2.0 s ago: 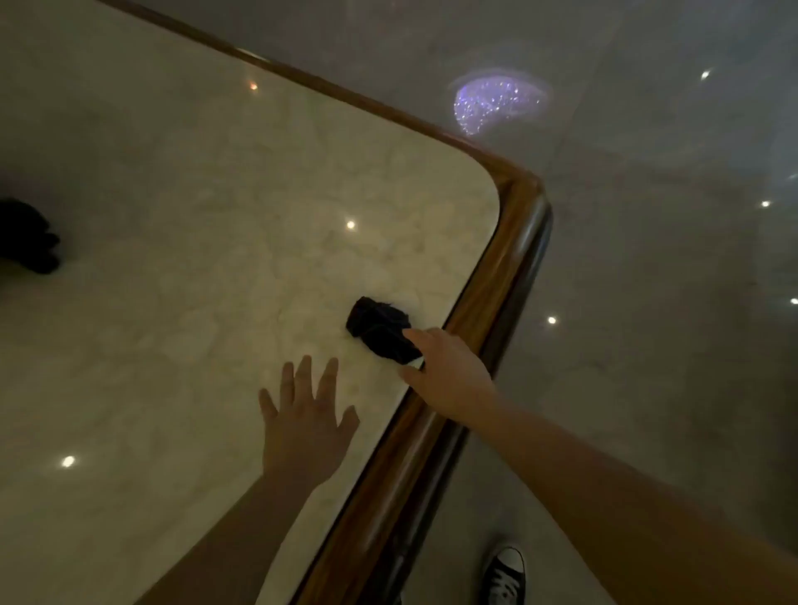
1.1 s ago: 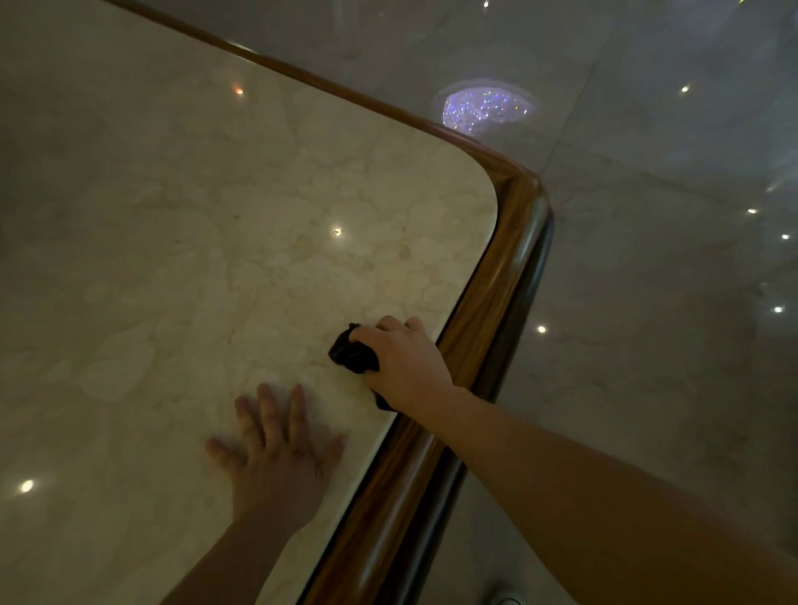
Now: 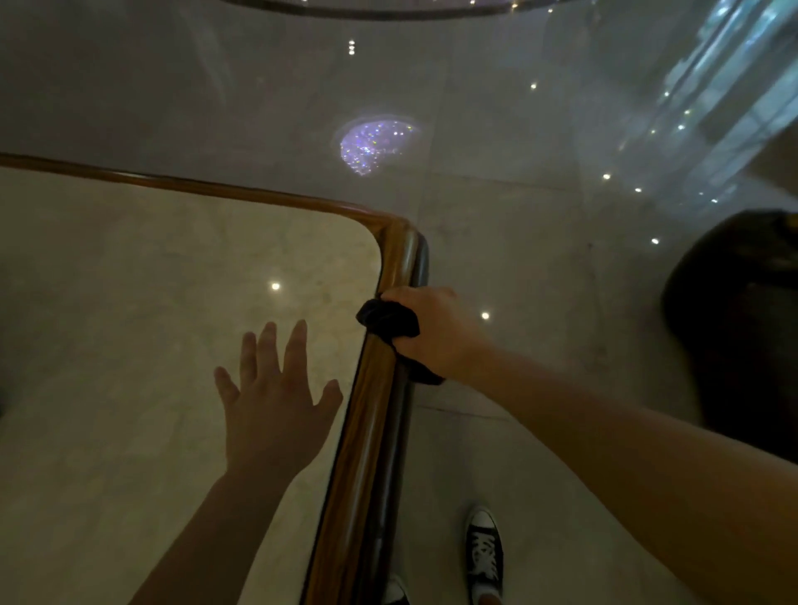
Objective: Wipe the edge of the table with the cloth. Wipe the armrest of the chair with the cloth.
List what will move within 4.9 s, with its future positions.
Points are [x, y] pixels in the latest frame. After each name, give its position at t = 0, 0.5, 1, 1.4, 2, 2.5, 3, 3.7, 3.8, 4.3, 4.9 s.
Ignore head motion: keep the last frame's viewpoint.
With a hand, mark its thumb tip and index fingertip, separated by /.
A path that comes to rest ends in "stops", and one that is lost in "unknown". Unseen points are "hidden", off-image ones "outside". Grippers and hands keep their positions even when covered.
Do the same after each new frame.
black cloth: [399, 334] [578, 368] outside outside outside hidden hidden outside outside outside outside
left hand: [333, 378]/[295, 322] [458, 408]/[424, 310] [754, 457]/[734, 329] outside outside outside outside outside outside outside outside
right hand: [390, 334]/[384, 293] [567, 353]/[559, 301] outside outside outside unknown

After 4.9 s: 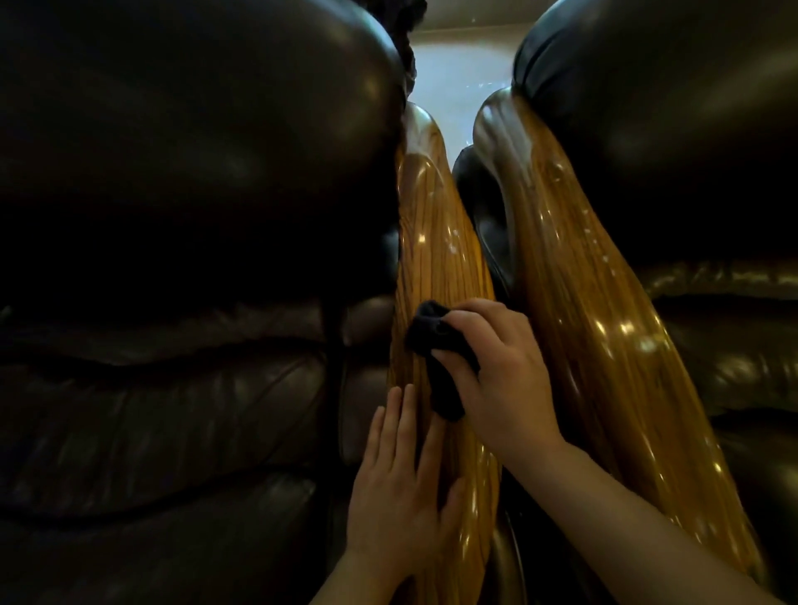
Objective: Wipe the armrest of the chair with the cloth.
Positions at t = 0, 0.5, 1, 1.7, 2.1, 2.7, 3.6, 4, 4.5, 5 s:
black cloth: [441, 352] [435, 352] [435, 345] [470, 319] [485, 313] [474, 312] [452, 250] [438, 243] [452, 239] [437, 210]
left hand: [460, 472]/[437, 403] [461, 474]/[434, 401] [459, 476]/[437, 407] [454, 362]/[434, 315] [456, 322]/[438, 283] [444, 289]/[430, 262] [445, 295]/[429, 268] [445, 297]/[432, 281] [445, 300]/[431, 283] [447, 299]/[430, 267]
right hand: [442, 350]/[446, 318] [442, 380]/[432, 348] [420, 352]/[417, 315] [458, 305]/[480, 268] [473, 299]/[490, 266] [461, 313]/[454, 273] [435, 243]/[427, 218] [419, 237]/[404, 222] [443, 236]/[450, 201] [428, 191]/[422, 166]

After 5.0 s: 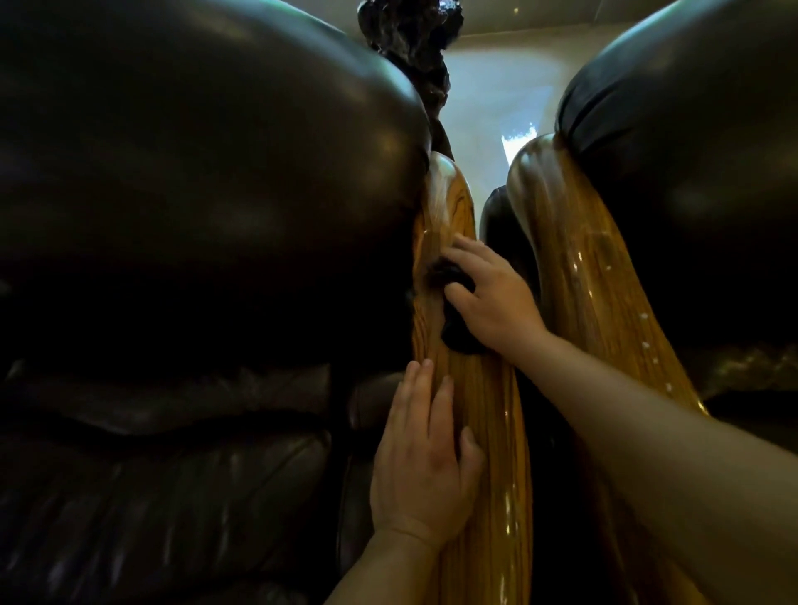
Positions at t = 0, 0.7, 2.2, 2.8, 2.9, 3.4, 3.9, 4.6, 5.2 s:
black cloth: [458, 303] [441, 315] [441, 217] [430, 319] [439, 301] [489, 326] [437, 350] outside outside
left hand: [463, 429]/[445, 379] [463, 429]/[445, 377] [476, 436]/[455, 380] [468, 433]/[453, 380] [467, 432]/[453, 383] [465, 425]/[453, 378] [435, 508]/[425, 425] [434, 543]/[438, 476] [441, 551]/[436, 478]
right hand: [447, 283]/[442, 249] [427, 338]/[412, 294] [430, 209]/[445, 188] [411, 339]/[397, 322] [423, 307]/[411, 282] [479, 304]/[481, 304] [423, 356]/[425, 322] outside outside

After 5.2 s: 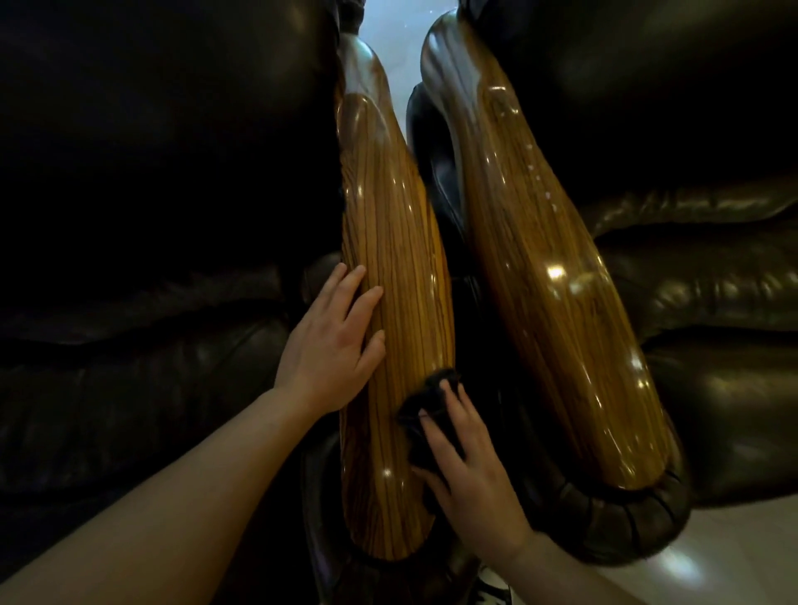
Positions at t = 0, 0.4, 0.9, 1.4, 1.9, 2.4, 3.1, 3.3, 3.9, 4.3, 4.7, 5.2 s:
black cloth: [431, 427] [575, 326] [568, 221] [539, 242] [554, 242] [545, 217] [524, 206] [542, 169] [504, 145] [486, 105] [490, 97] [475, 90]
left hand: [382, 328]/[373, 285] [434, 258]/[423, 223] [440, 217]/[426, 168] [431, 210]/[404, 160] [429, 208]/[404, 160] [422, 204]/[400, 162] [422, 202]/[401, 163] [423, 202]/[401, 163] [420, 207]/[400, 167] stops
right hand: [418, 463]/[418, 408] [559, 335]/[564, 298] [556, 231]/[563, 207] [526, 270]/[528, 237] [539, 268]/[540, 241] [536, 226]/[543, 199] [504, 229]/[506, 200] [526, 165]/[546, 148] [476, 170]/[477, 146] [476, 99]/[490, 79] [480, 96]/[486, 77] [453, 115]/[450, 89]

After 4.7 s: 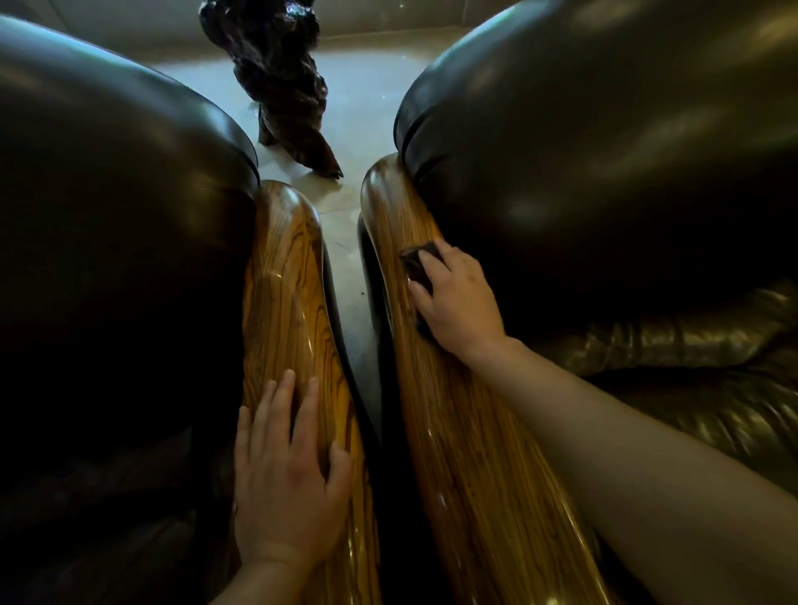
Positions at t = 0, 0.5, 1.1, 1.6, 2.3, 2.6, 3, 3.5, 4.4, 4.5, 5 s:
black cloth: [425, 277] [407, 272] [415, 292] [440, 270] [455, 380] [486, 441] [546, 575] [540, 558] outside outside hidden
left hand: [337, 441]/[314, 380] [335, 443]/[313, 382] [335, 442]/[313, 382] [336, 438]/[312, 378] [335, 440]/[310, 381] [336, 439]/[311, 383] [334, 447]/[309, 395] outside/[331, 575] outside outside unknown
right hand: [412, 281]/[421, 252] [381, 303]/[379, 266] [407, 325]/[386, 308] [428, 285]/[412, 260] [436, 417]/[424, 362] [455, 484]/[451, 428] outside/[514, 561] [506, 584]/[521, 527] outside outside unknown

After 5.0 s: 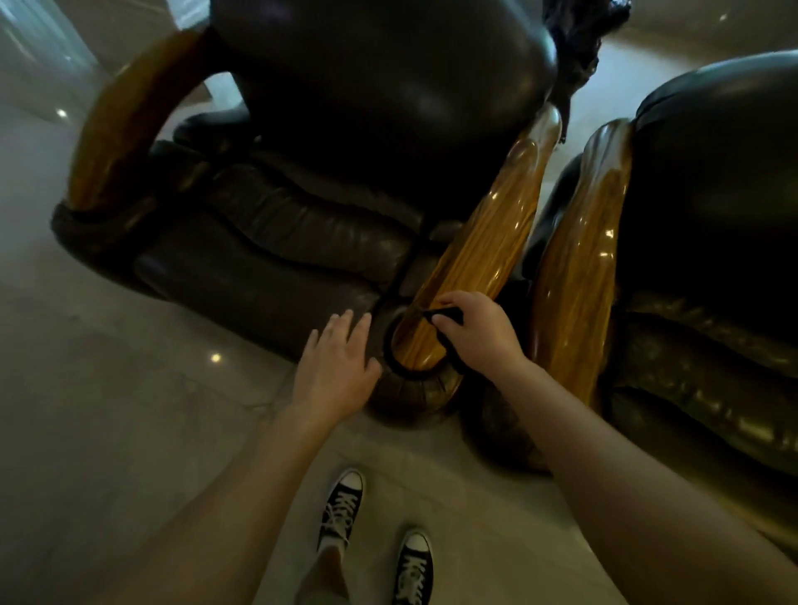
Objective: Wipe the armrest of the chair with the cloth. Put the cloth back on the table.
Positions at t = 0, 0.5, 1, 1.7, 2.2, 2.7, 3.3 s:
black cloth: [449, 331] [411, 422] outside outside outside outside outside
left hand: [376, 356]/[363, 310] [295, 498]/[268, 432] outside outside outside outside outside
right hand: [436, 313]/[438, 295] [386, 414]/[390, 375] outside/[139, 558] outside outside outside outside

